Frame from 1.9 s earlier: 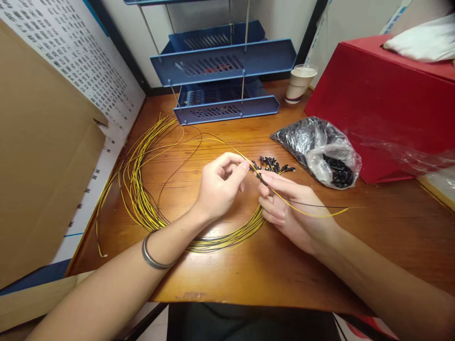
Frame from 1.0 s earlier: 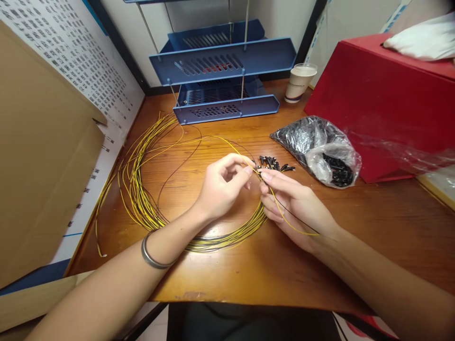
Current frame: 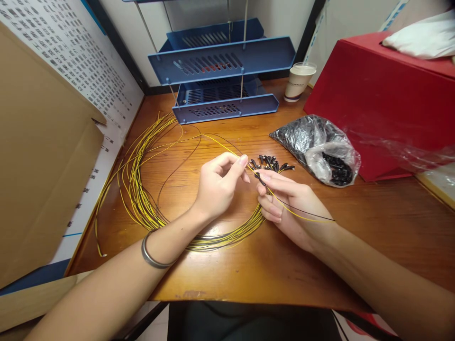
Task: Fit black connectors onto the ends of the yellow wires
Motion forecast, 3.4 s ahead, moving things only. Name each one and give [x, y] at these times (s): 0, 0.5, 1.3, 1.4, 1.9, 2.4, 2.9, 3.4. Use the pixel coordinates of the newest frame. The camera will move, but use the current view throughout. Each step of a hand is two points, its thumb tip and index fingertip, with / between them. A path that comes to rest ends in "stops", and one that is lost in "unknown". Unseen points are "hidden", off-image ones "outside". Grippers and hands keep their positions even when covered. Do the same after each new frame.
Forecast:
yellow and black wire pair: [220, 145] [220, 144] [211, 138] [213, 139] [222, 144] [228, 141] [218, 141] [227, 141]
left hand: [254, 156]/[247, 177] [250, 152]/[245, 172] [244, 145]/[238, 163] [243, 144]/[240, 160] [260, 156]/[246, 175] [262, 166]/[251, 178] [250, 154]/[243, 172] [258, 163]/[249, 183]

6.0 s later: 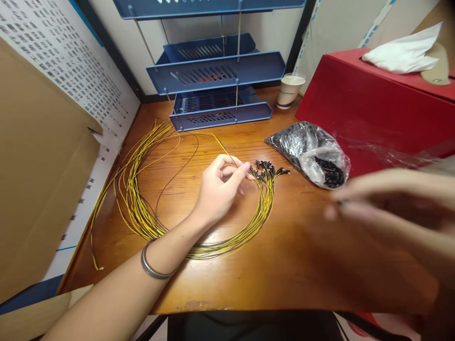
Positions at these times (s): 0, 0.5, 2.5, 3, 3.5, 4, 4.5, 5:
yellow and black wire pair: [219, 142] [224, 144] [247, 192] [258, 206] [209, 222] [216, 260] [172, 270] [154, 279]
left hand: [254, 164]/[241, 170] [256, 169]/[249, 174] unknown

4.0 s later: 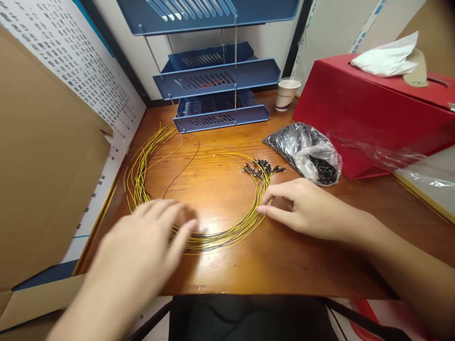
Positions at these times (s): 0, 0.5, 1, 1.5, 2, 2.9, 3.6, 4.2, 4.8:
yellow and black wire pair: [213, 248] [174, 255] [158, 262] [160, 268] [167, 263] [167, 273] [172, 260] stops
left hand: [192, 224]/[186, 219] [246, 228]/[247, 225] [229, 227]/[233, 230] [239, 229]/[236, 221] [248, 230]/[241, 220] [240, 233]/[239, 238] [247, 226]/[244, 222] [248, 225]/[246, 224] [260, 206]/[256, 205]
right hand: [261, 209]/[261, 212] [257, 202]/[260, 208] [270, 177]/[268, 180] [266, 193]/[262, 193] [278, 193]/[269, 191] [265, 176]/[276, 180] [274, 164]/[279, 172] [281, 165]/[277, 168] [276, 165]/[279, 171]

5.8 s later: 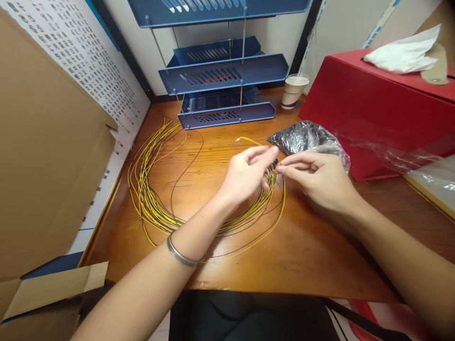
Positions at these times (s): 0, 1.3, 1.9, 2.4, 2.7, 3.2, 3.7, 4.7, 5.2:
yellow and black wire pair: [224, 256] [203, 241] [174, 236] hidden hidden hidden hidden hidden hidden
coiled bundle of yellow wires: [155, 214] [146, 190] [155, 212] stops
left hand: [278, 150]/[277, 151] [172, 221]/[182, 217] [245, 221]/[240, 213] [271, 219]/[255, 203] [271, 213]/[259, 199] [264, 209]/[261, 205] [264, 199]/[257, 197] [275, 182]/[261, 180] [260, 168]/[254, 173]
right hand: [277, 169]/[278, 169] [271, 187]/[267, 173] [266, 187]/[266, 175] [272, 179]/[274, 177] [271, 173]/[270, 173] [269, 163]/[268, 165] [353, 155]/[349, 157] [326, 172]/[315, 156] [327, 166]/[316, 164]

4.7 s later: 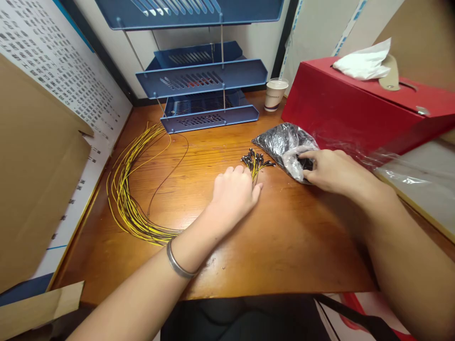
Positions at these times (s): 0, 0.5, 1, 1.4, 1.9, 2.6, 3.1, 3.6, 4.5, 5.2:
coiled bundle of yellow wires: [138, 224] [136, 222] [135, 219] [134, 215] stops
small black connector: hidden hidden [312, 152] [255, 171] [243, 175] stops
left hand: [259, 184]/[246, 182] [244, 171]/[240, 175] [244, 169]/[239, 177] [248, 183]/[248, 171] [242, 181]/[243, 178] [239, 181]/[242, 174] [241, 180]/[243, 174] [237, 179]/[246, 172] [241, 180]/[240, 179] [237, 180]/[244, 172]
right hand: [307, 171]/[297, 157] [306, 165]/[298, 165] [319, 155]/[319, 160] [266, 173]/[260, 175] [250, 177]/[247, 178] [245, 172]/[245, 174] [246, 171]/[245, 174] [243, 176]/[243, 178] [244, 176]/[243, 177] [242, 178]/[241, 182]

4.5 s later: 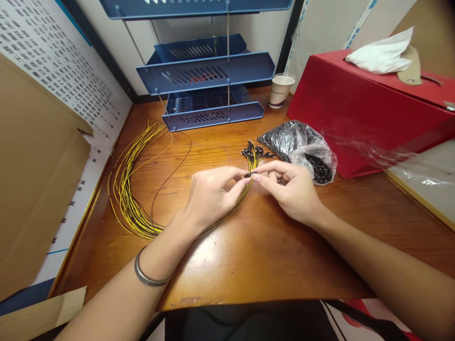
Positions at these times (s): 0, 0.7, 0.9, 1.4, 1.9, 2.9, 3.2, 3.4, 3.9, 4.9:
yellow and black wire pair: hidden hidden hidden hidden hidden [230, 230] [231, 231] [227, 231] [204, 206] [224, 146]
small black connector: [248, 175] [249, 174] [250, 175] [293, 148] [320, 154] hidden hidden hidden hidden hidden
small black connector: hidden hidden hidden hidden hidden hidden hidden [271, 153] [265, 153] [253, 153]
left hand: [249, 180]/[247, 179] [245, 180]/[252, 172] [245, 181]/[253, 173] [241, 171]/[238, 159] [246, 144]/[250, 139] [251, 146]/[252, 150] [251, 145]/[253, 148] [254, 137]/[255, 139] [234, 157]/[232, 170] [244, 169]/[241, 171]
right hand: [253, 176]/[251, 177] [250, 179]/[248, 183] [250, 179]/[249, 183] [299, 155]/[297, 157] [328, 159]/[329, 162] [323, 169]/[315, 170] [318, 163]/[314, 164] [280, 157]/[281, 156] [238, 130]/[239, 142] [256, 156]/[251, 153]

